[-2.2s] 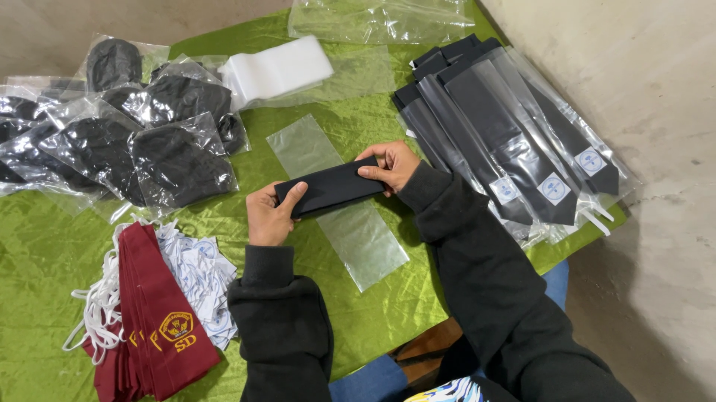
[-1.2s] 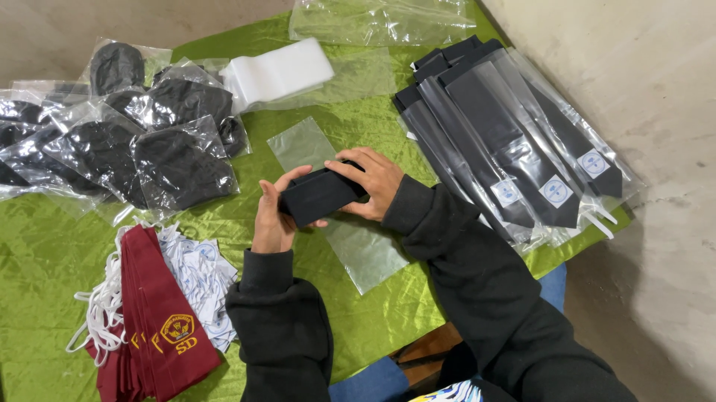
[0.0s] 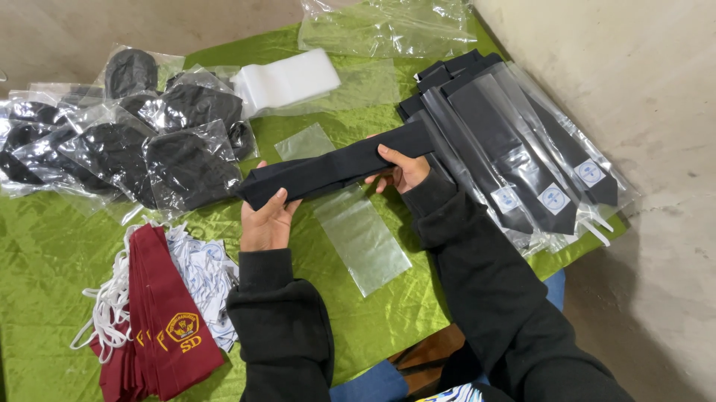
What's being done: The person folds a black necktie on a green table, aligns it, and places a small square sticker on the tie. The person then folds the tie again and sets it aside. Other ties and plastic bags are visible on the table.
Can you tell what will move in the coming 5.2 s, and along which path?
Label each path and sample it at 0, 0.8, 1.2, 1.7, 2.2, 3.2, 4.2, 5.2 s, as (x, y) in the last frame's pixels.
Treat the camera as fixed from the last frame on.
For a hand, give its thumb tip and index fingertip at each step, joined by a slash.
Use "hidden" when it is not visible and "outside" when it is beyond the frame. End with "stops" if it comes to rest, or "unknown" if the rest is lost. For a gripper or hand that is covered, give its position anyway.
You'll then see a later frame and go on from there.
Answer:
black necktie: (333, 169) (315, 184) (310, 176) (307, 172) (306, 173) (306, 172) (300, 181) (303, 191)
left hand: (285, 190)/(265, 162) (309, 199)/(295, 177) (289, 182)/(279, 168) (247, 182)/(240, 176) (274, 183)/(268, 176) (252, 181)/(251, 180) (248, 183)/(243, 180) (322, 191)/(312, 164)
right hand: (380, 148)/(371, 146) (366, 162)/(361, 165) (375, 148)/(375, 153) (381, 140)/(379, 147) (377, 148)/(380, 146) (375, 152)/(383, 158) (382, 163)/(383, 161) (372, 172)/(367, 154)

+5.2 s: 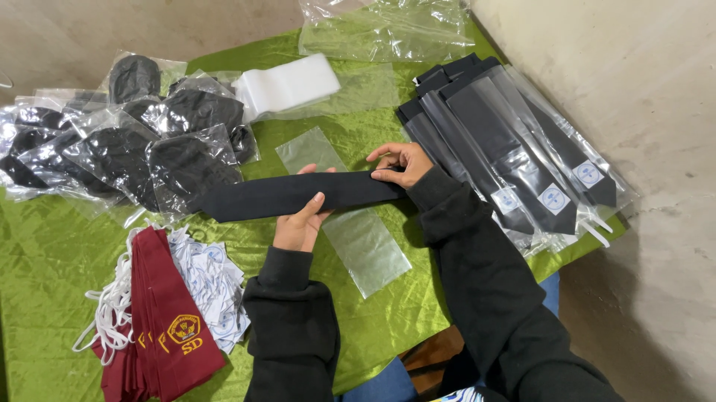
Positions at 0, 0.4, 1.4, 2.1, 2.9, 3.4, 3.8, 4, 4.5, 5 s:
black necktie: (304, 193) (303, 192) (304, 193) (323, 202) (335, 213) (361, 231) (357, 232) (343, 220) (350, 204) (333, 201)
left hand: (323, 193)/(313, 166) (307, 182)/(313, 167) (304, 186)/(283, 163) (275, 182)/(274, 170) (289, 214)/(322, 209) (373, 246)/(366, 185) (359, 220)/(360, 183) (331, 198)/(331, 173) (344, 196)/(314, 163) (301, 182)/(300, 167)
right hand: (372, 174)/(368, 156) (373, 182)/(365, 161) (379, 194)/(368, 177) (366, 218)/(363, 213) (384, 185)/(373, 172) (381, 191)/(366, 172) (379, 187)/(359, 159) (407, 137)/(358, 151) (368, 205)/(350, 173) (361, 224)/(369, 228)

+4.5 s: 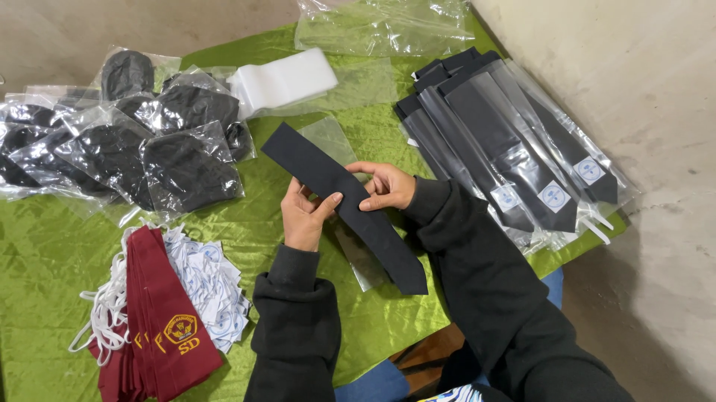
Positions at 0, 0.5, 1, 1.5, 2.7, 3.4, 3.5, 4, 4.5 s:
black necktie: (347, 201) (329, 198) (352, 204) (363, 210) (371, 221) (369, 218) (371, 217) (368, 208) (354, 187)
small square logo sticker: hidden hidden hidden hidden hidden hidden (195, 249) (314, 199) (349, 213)
left hand: (340, 193)/(309, 161) (297, 179)/(295, 165) (345, 196)/(321, 160) (331, 189)/(330, 172) (240, 205)/(232, 189) (206, 256)/(199, 243) (203, 247)/(201, 241) (306, 197)/(310, 205) (345, 205)/(341, 210)
right hand: (365, 202)/(346, 170) (357, 221)/(366, 226) (353, 186)/(355, 188) (342, 172)/(350, 181) (357, 158)/(364, 174) (360, 160)/(356, 159) (360, 158)/(358, 156) (372, 150)/(369, 146) (377, 138)/(375, 136)

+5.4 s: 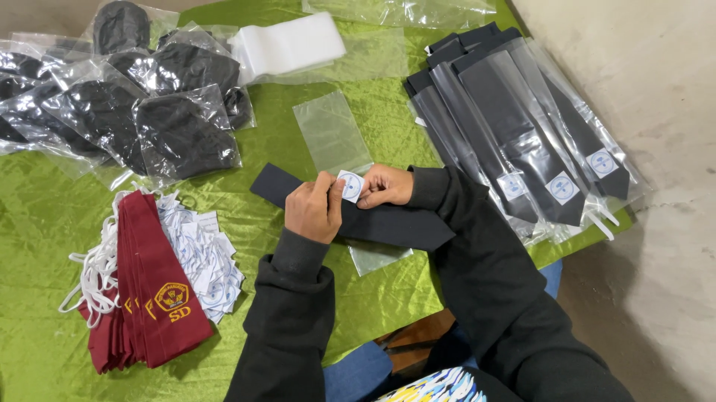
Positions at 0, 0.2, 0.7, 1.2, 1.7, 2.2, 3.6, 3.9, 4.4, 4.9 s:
black necktie: (352, 218) (338, 211) (311, 181) (410, 202) (390, 216) (393, 219) (369, 228) stops
small square logo sticker: (350, 186) (316, 169) (271, 163) (341, 183) (339, 173) (343, 178) (348, 165) (366, 146) (362, 146) (361, 162)
left hand: (341, 181)/(334, 190) (309, 172)/(307, 181) (260, 170)/(269, 181) (328, 175)/(338, 179) (326, 166)/(335, 171) (338, 170)/(323, 153) (336, 176)/(311, 143) (335, 180)/(312, 145) (341, 177)/(330, 147) (340, 179)/(325, 145)
right hand: (357, 199)/(355, 206) (366, 194)/(341, 189) (384, 175)/(349, 154) (374, 129)/(376, 152) (345, 177)/(332, 148) (345, 175)/(348, 163) (345, 166)/(339, 151) (362, 151)/(366, 143) (358, 148)/(358, 148) (361, 147)/(357, 152)

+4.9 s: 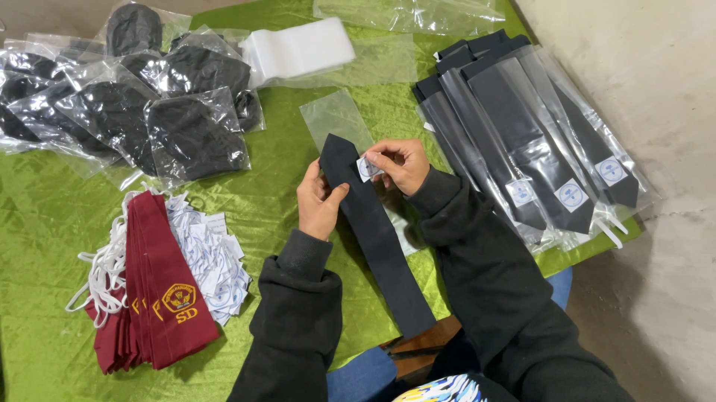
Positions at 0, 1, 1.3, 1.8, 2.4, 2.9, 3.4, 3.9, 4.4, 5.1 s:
black necktie: (376, 234) (377, 234) (379, 236) (380, 240) (382, 240) (389, 251) (391, 257) (388, 243) (388, 233) (388, 228)
small square logo sticker: (369, 166) (354, 178) (359, 183) (360, 185) (361, 184) (365, 190) (367, 195) (365, 185) (366, 173) (367, 167)
clear plastic sleeve: (338, 121) (338, 121) (338, 121) (338, 121) (338, 121) (338, 121) (348, 144) (329, 146) (337, 140) (335, 142)
left hand: (347, 183)/(333, 149) (345, 175)/(331, 146) (350, 180)/(331, 146) (350, 181)/(330, 149) (355, 183)/(332, 144) (320, 168)/(305, 153) (322, 139)/(310, 140) (297, 117)/(279, 100) (318, 136)/(283, 106) (344, 171)/(310, 132)
right hand: (369, 151)/(365, 156) (356, 182)/(366, 180) (358, 167)/(366, 150) (359, 165)/(376, 174) (357, 169)/(371, 172) (361, 176)/(382, 178) (359, 183)/(381, 182) (359, 170)/(379, 175) (366, 158)/(379, 164) (366, 155)/(379, 160)

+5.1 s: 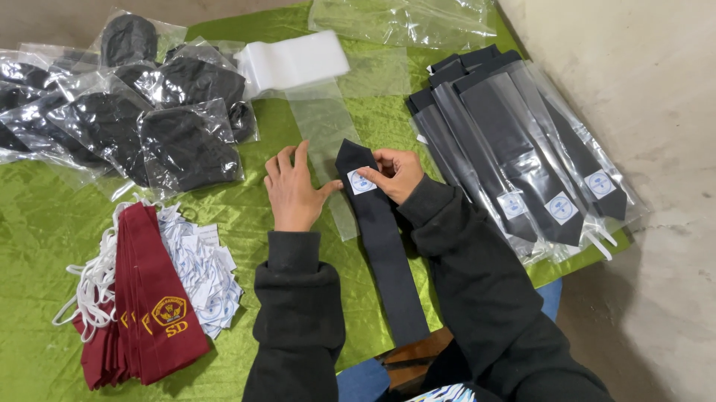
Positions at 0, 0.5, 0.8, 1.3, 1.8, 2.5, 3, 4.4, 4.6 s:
black necktie: (381, 241) (384, 243) (378, 245) (363, 238) (382, 239) (378, 243) (378, 247) (328, 183) (331, 178)
small square logo sticker: (361, 180) (361, 182) (361, 176) (394, 146) (400, 144) stops
clear plastic sleeve: (329, 156) (335, 139) stops
left hand: (338, 183)/(305, 144) (317, 159)/(309, 152) (331, 171)/(323, 159) (325, 178)/(317, 161) (342, 182)/(349, 179) (343, 184)/(349, 186) (345, 186)/(349, 191) (304, 169)/(297, 148) (339, 179)/(321, 153)
right hand: (360, 167)/(373, 172) (359, 169)/(367, 168) (362, 164)/(366, 170) (403, 133)/(408, 119) (368, 154)/(374, 180) (374, 148)/(376, 175) (386, 146)/(374, 170) (348, 184)/(358, 199) (351, 181)/(362, 193)

